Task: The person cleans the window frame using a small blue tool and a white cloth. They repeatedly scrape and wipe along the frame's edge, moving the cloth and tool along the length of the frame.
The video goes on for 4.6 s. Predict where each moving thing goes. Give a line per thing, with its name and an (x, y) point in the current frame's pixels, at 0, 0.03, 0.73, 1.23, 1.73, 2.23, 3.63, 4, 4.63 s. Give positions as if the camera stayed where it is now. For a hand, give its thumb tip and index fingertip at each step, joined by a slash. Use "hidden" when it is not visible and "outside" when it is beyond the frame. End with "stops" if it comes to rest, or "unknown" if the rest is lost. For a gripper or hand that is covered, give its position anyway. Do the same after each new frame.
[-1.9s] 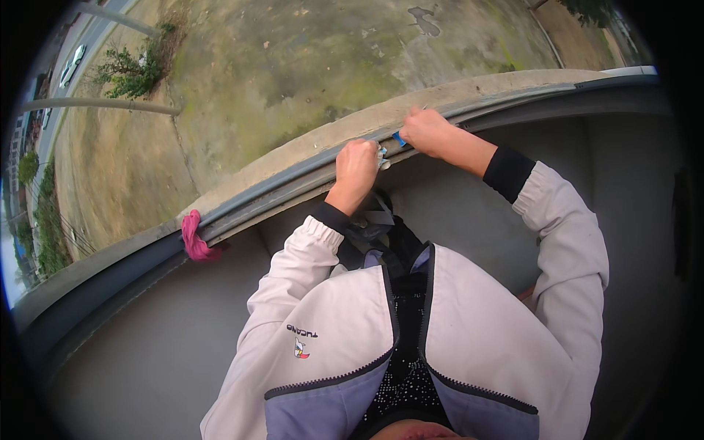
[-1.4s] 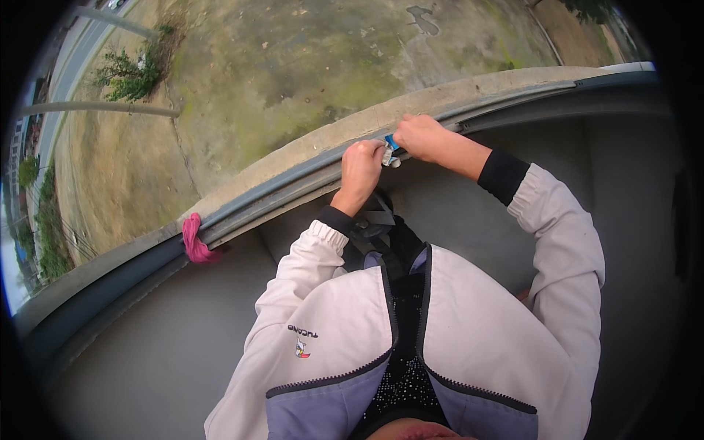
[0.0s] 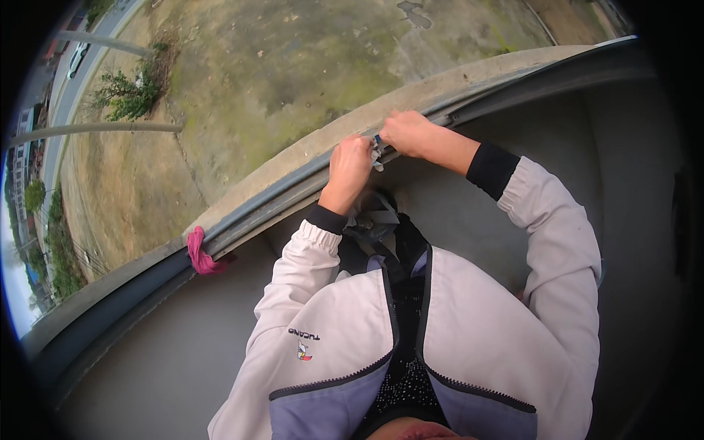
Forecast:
small blue scraper tool: (378, 140) (378, 139) (392, 172) (382, 236) (384, 247) (408, 204) (416, 116) (416, 117) (404, 126)
crumpled white cloth: (376, 157) (377, 158) (364, 199) (346, 242) (341, 248) (367, 220) (355, 159) (354, 164) (374, 153)
left hand: (374, 146)/(370, 147) (372, 147)/(367, 148) (359, 191)/(361, 185) (342, 236)/(344, 233) (338, 242)/(339, 239) (360, 215)/(363, 207) (348, 155)/(345, 157) (346, 157)/(345, 157) (364, 148)/(363, 151)
right hand: (397, 141)/(396, 142) (397, 141)/(396, 142) (407, 181)/(412, 176) (380, 230)/(385, 227) (377, 241)/(383, 236) (417, 215)/(417, 211) (429, 119)/(428, 118) (432, 122)/(432, 123) (421, 129)/(421, 129)

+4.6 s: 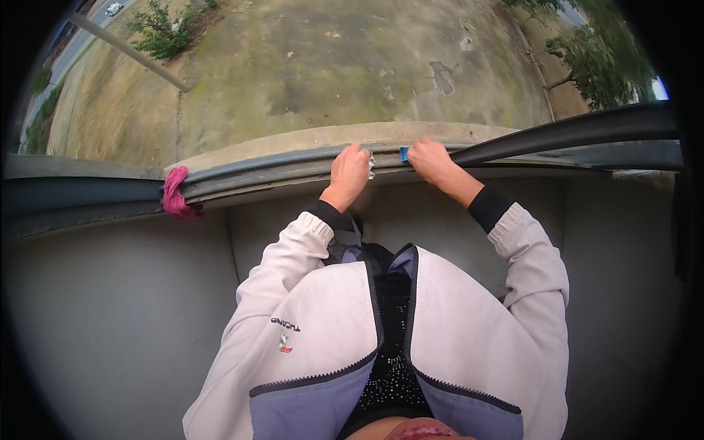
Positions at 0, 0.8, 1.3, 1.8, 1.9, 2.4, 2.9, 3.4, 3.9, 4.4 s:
small blue scraper tool: (405, 154) (399, 154) (399, 152) (402, 152) (401, 153) (394, 151) (391, 151) (385, 153) (384, 156) (394, 152)
right hand: (418, 162)/(418, 162) (413, 162)/(412, 161) (411, 164)/(410, 163) (410, 167)/(410, 167) (411, 168)/(411, 168) (405, 166)/(403, 165) (401, 166)/(400, 166) (401, 165)/(398, 164) (400, 166)/(397, 165) (408, 166)/(404, 163)

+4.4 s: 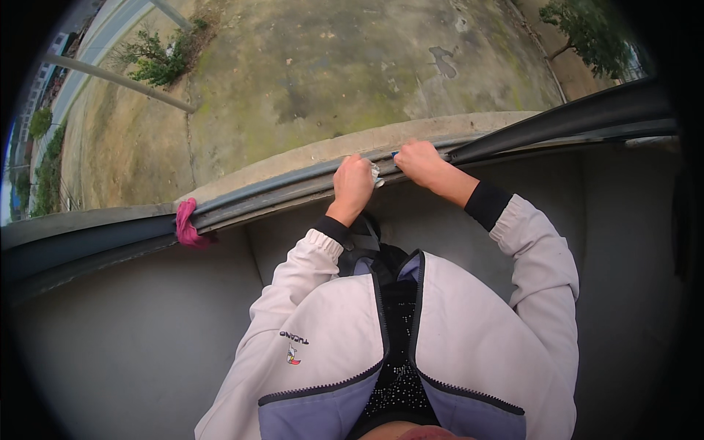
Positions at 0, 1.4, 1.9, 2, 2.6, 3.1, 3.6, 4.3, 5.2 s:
small blue scraper tool: (395, 155) (386, 160) (384, 160) (385, 160) (382, 159) (382, 161) (388, 158) (365, 259) (412, 193)
crumpled white cloth: (376, 175) (381, 174) (382, 174) (378, 174) (365, 176) (372, 175) (370, 174) (335, 261) (352, 209)
left hand: (368, 167)/(367, 167) (377, 165)/(378, 164) (376, 165)/(377, 163) (375, 164)/(377, 162) (359, 167)/(361, 167) (367, 168)/(367, 168) (367, 166)/(370, 162) (333, 254)/(336, 252) (347, 201)/(349, 195)
right hand: (412, 168)/(407, 165) (399, 165)/(403, 164) (399, 166)/(400, 166) (400, 165)/(401, 165) (399, 164)/(399, 163) (397, 164)/(398, 163) (400, 165)/(404, 163) (362, 257)/(363, 254) (420, 205)/(421, 203)

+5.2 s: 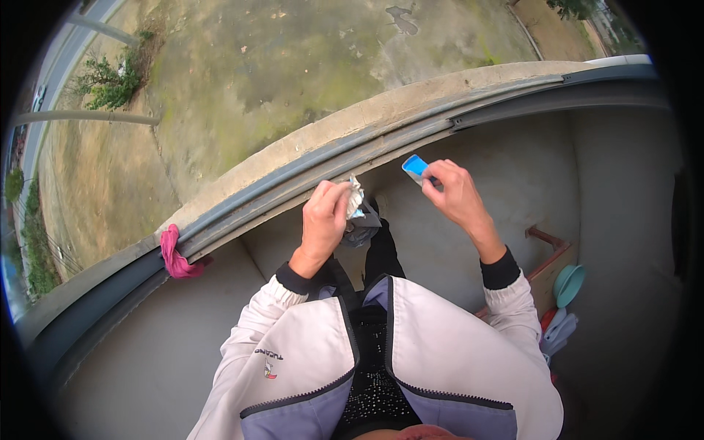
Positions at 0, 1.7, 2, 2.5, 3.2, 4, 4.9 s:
small blue scraper tool: (417, 168) (401, 129) (399, 133) (395, 134) (388, 136) stops
crumpled white cloth: (354, 199) (375, 153) (374, 153) (373, 151) (379, 148) (384, 147) (385, 152)
left hand: (347, 192)/(348, 184) (365, 148)/(364, 148) (368, 146)/(364, 148) (365, 148)/(363, 150) (371, 144)/(369, 145) (378, 140)/(377, 139) (374, 139)/(374, 141)
right hand: (428, 180)/(429, 179) (413, 138)/(414, 136) (411, 144)/(413, 138) (408, 144)/(410, 140) (404, 142)/(405, 140) (404, 141)/(403, 141) (399, 138)/(399, 136)

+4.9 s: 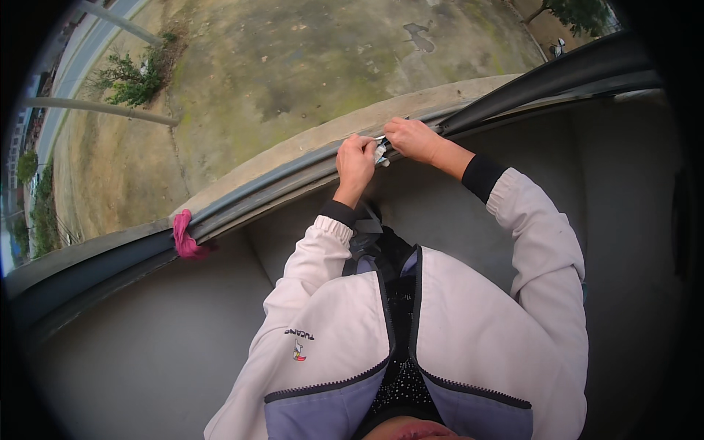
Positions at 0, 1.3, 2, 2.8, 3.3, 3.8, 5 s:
small blue scraper tool: (383, 141) (378, 160) (358, 243) (373, 243) (399, 145) (399, 134) (393, 137)
crumpled white cloth: (381, 155) (366, 179) (342, 258) (346, 249) (343, 178) (352, 162) (378, 154)
left hand: (371, 144)/(372, 145) (360, 168)/(360, 165) (340, 251)/(340, 250) (344, 242)/(346, 240) (336, 174)/(335, 169) (340, 155)/(339, 159) (368, 145)/(368, 146)
right hand: (394, 143)/(395, 141) (390, 163)/(390, 160) (358, 244)/(362, 243) (373, 245)/(375, 244) (414, 153)/(414, 150) (415, 137)/(411, 136) (405, 138)/(404, 138)

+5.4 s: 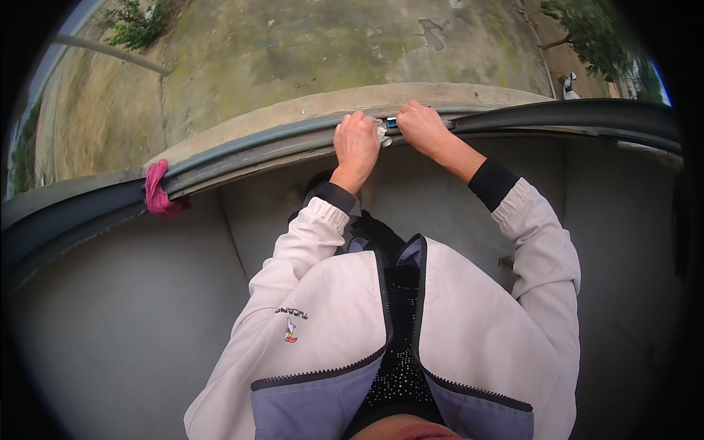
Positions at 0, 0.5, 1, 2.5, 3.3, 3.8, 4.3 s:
small blue scraper tool: (392, 122) (390, 122) (386, 123) (369, 175) (333, 232) (374, 206) (410, 120)
crumpled white cloth: (383, 134) (377, 136) (385, 134) (351, 212) (311, 225) (339, 227) (340, 145)
left hand: (373, 125)/(373, 125) (371, 124)/(370, 125) (374, 124)/(374, 124) (345, 204)/(347, 200) (309, 217)/(310, 215) (338, 218)/(341, 215) (335, 136)/(334, 133)
right hand: (407, 126)/(404, 126) (404, 125)/(402, 126) (404, 127)/(402, 127) (384, 181)/(385, 177) (331, 223)/(335, 224) (377, 213)/(377, 210) (426, 130)/(422, 125)

